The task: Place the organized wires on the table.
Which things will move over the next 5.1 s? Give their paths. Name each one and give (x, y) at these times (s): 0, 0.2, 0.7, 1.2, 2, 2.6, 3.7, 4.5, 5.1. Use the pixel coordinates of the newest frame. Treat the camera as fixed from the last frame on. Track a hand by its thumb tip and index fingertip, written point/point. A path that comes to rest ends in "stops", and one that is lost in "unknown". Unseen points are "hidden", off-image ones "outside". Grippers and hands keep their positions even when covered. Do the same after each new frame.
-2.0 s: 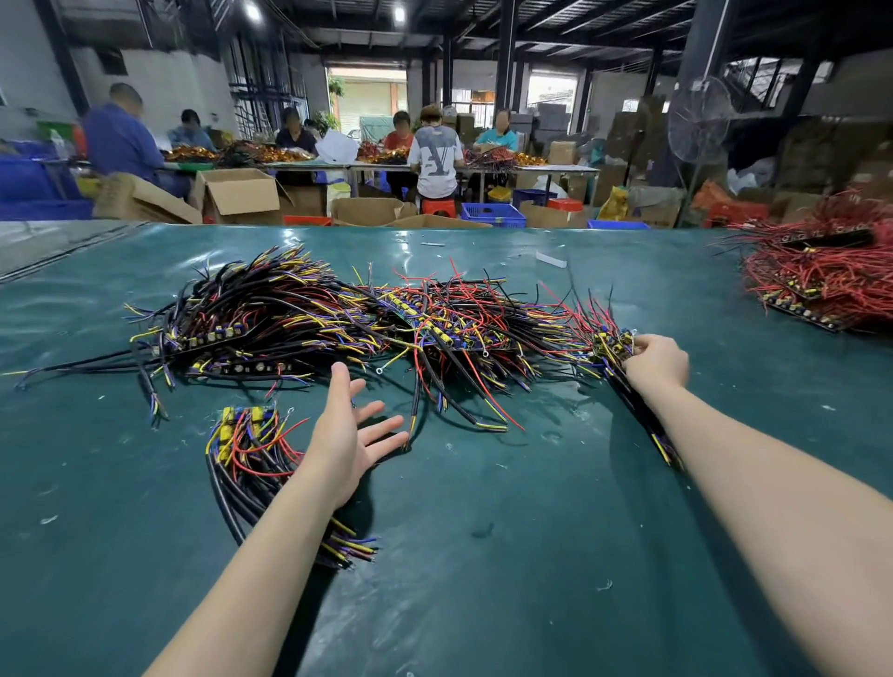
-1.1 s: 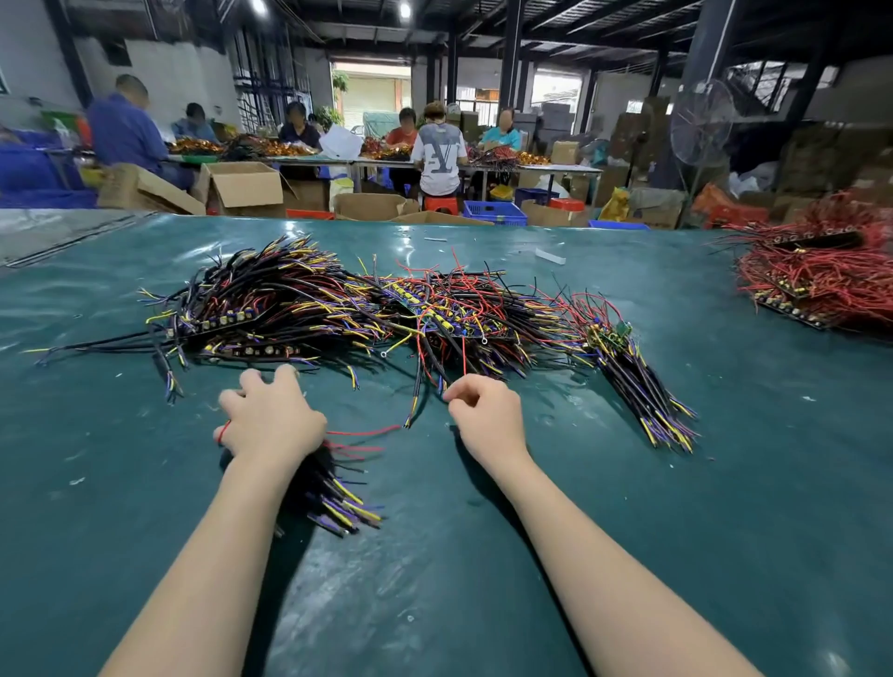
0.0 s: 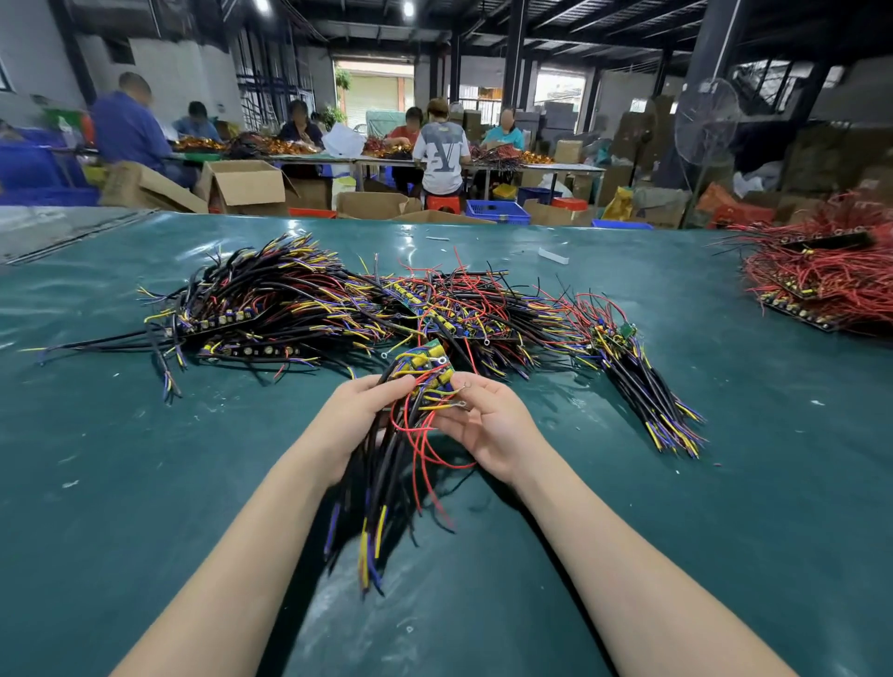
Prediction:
bundle of black and red wires with yellow connectors: (393, 454) (387, 455) (408, 460) (408, 492) (424, 490) (351, 447) (262, 432) stops
small bunch of black and red wires: hidden hidden hidden hidden hidden (444, 467) (394, 437) (412, 464) (353, 484)
left hand: (416, 384)/(426, 388) (414, 381)/(424, 393) (416, 381)/(413, 391) (414, 364)/(404, 410) (419, 368)/(412, 398) (377, 356)/(374, 389) (352, 352)/(353, 341) (424, 375)/(436, 388) (363, 383)/(358, 370)
right hand: (441, 377)/(429, 380) (436, 388)/(431, 387) (442, 371)/(422, 379) (409, 411)/(405, 409) (426, 415)/(410, 412) (448, 388)/(443, 377) (457, 371)/(448, 361) (444, 382)/(431, 384) (497, 358)/(492, 353)

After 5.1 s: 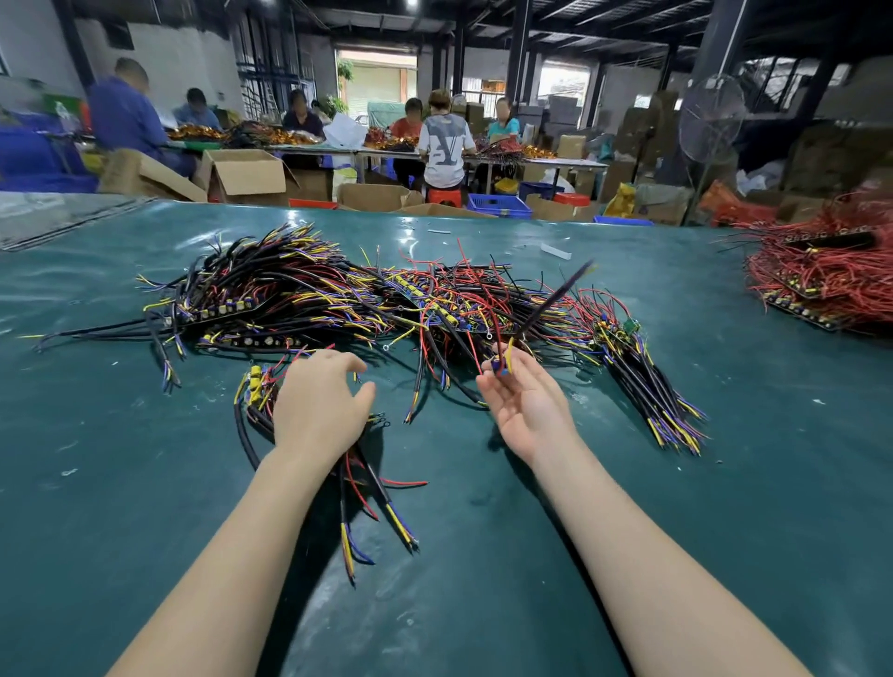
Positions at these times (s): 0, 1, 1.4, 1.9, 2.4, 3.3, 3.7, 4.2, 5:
small bunch of black and red wires: (356, 477) (334, 444) stops
black cable assembly with red lead: (513, 342) (452, 386) (453, 388) (451, 431) (458, 427) (430, 443) (429, 440) (426, 444) (433, 457)
left hand: (366, 376)/(360, 363) (435, 369)/(430, 379) (436, 372)/(430, 389) (447, 421)/(444, 400) (451, 400)/(445, 396) (441, 403)/(452, 406) (429, 399)/(444, 396) (437, 396)/(448, 402) (442, 421)/(457, 421)
right hand: (500, 353)/(496, 348) (432, 382)/(423, 374) (431, 381)/(426, 381) (441, 387)/(436, 391) (448, 377)/(449, 394) (442, 380)/(439, 395) (447, 377)/(445, 384) (461, 367)/(459, 372) (504, 358)/(516, 354)

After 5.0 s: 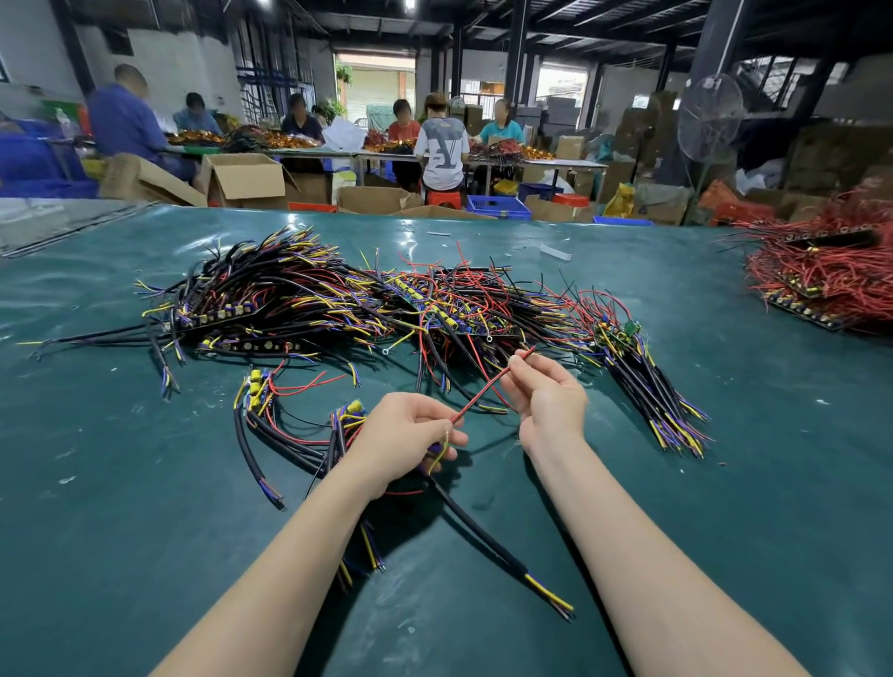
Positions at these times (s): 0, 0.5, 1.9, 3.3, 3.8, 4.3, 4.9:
black cable assembly with red lead: (434, 461) (433, 461) (447, 429) (450, 440) (464, 453) (459, 477) (423, 419)
left hand: (442, 424)/(458, 424) (450, 424)/(461, 426) (443, 398)/(441, 387) (453, 411)/(469, 401) (465, 431)/(486, 420) (481, 436)/(464, 445) (408, 363)/(410, 376)
right hand: (504, 360)/(516, 356) (521, 350)/(528, 350) (449, 377)/(450, 371) (517, 353)/(527, 346) (544, 349)/(556, 344) (538, 356)/(544, 357) (417, 399)/(411, 431)

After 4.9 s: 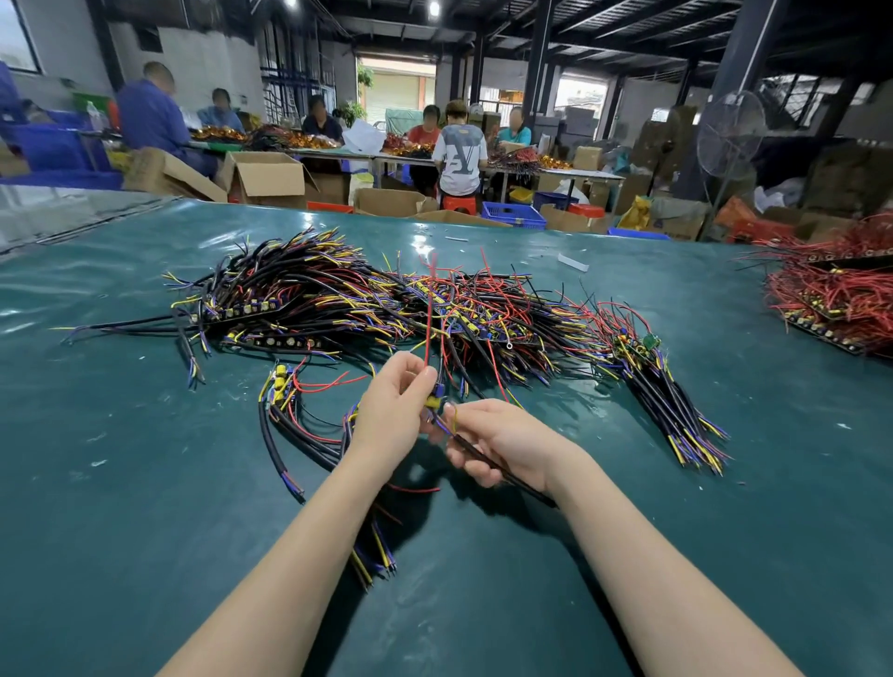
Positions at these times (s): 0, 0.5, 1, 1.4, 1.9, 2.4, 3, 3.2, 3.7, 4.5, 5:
black cable assembly with red lead: (444, 423) (454, 424) (440, 403) (449, 404) (435, 390) (444, 397) (441, 405) (435, 412) (414, 403) (386, 394) (366, 403)
left hand: (431, 367)/(432, 381) (468, 407)/(463, 405) (424, 351)/(434, 371) (431, 343)/(441, 370) (410, 343)/(420, 364) (425, 357)/(428, 366) (437, 386)/(411, 358) (438, 393)/(406, 359) (405, 362)/(374, 336) (363, 356)/(338, 350) (367, 348)/(368, 343)
right hand: (438, 403)/(432, 434) (451, 419)/(446, 430) (440, 409)/(448, 428) (447, 404)/(457, 428) (440, 405)/(451, 404) (449, 395)/(459, 411) (438, 410)/(441, 423) (433, 426)/(447, 438) (432, 439)/(436, 456) (445, 457)/(481, 481) (422, 466)/(439, 509)

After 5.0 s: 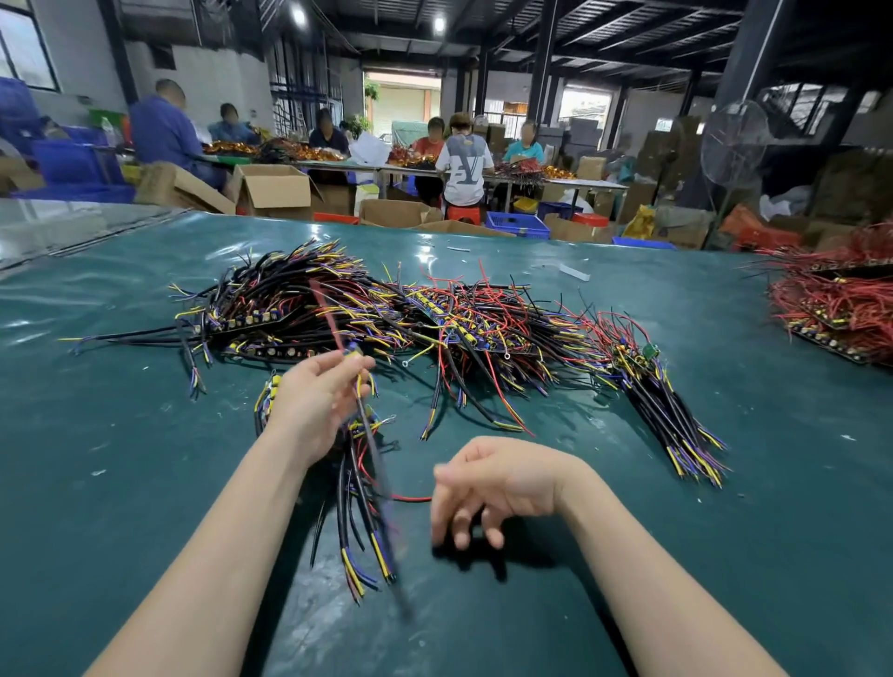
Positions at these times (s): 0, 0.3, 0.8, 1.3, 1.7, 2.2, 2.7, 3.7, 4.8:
black cable assembly with red lead: (363, 412) (426, 443) (464, 420) (469, 428) (473, 439) (461, 437) (464, 445) (446, 444) (476, 443)
left hand: (364, 358)/(365, 353) (454, 418)/(448, 413) (467, 415)/(468, 436) (468, 436)/(482, 439) (467, 446)/(485, 451) (454, 443)/(477, 438) (450, 447)/(488, 434) (465, 424)/(466, 423) (484, 448)/(483, 465)
right hand: (416, 476)/(431, 519) (457, 388)/(446, 395) (472, 382)/(463, 388) (494, 388)/(494, 388) (516, 382)/(513, 380) (556, 380)/(562, 374) (574, 375)/(575, 366) (463, 393)/(466, 397) (482, 388)/(478, 407)

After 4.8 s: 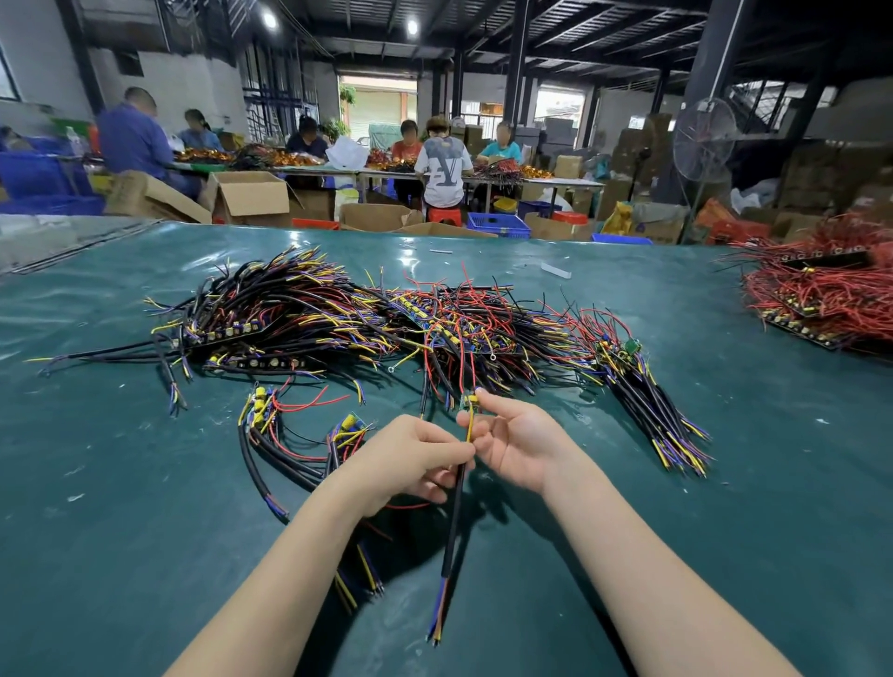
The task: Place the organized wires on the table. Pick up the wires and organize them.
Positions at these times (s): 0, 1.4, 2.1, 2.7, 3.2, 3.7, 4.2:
small bunch of black and red wires: (339, 454) (339, 454) (339, 454) (339, 454) (339, 454) (435, 442) (404, 475)
black cable assembly with red lead: (466, 447) (596, 380) (634, 385) (633, 392) hidden hidden hidden
left hand: (474, 451)/(474, 469) (500, 446)/(496, 473) (487, 446)/(487, 469) (483, 450)/(492, 471) (425, 421)/(431, 395) (442, 433)/(440, 379) (426, 424)/(442, 416)
right hand: (470, 390)/(466, 410) (596, 333)/(604, 333) (635, 378)/(627, 361) (658, 391)/(636, 368) (539, 375)/(529, 361) (438, 398)/(443, 395) (446, 416)/(432, 415)

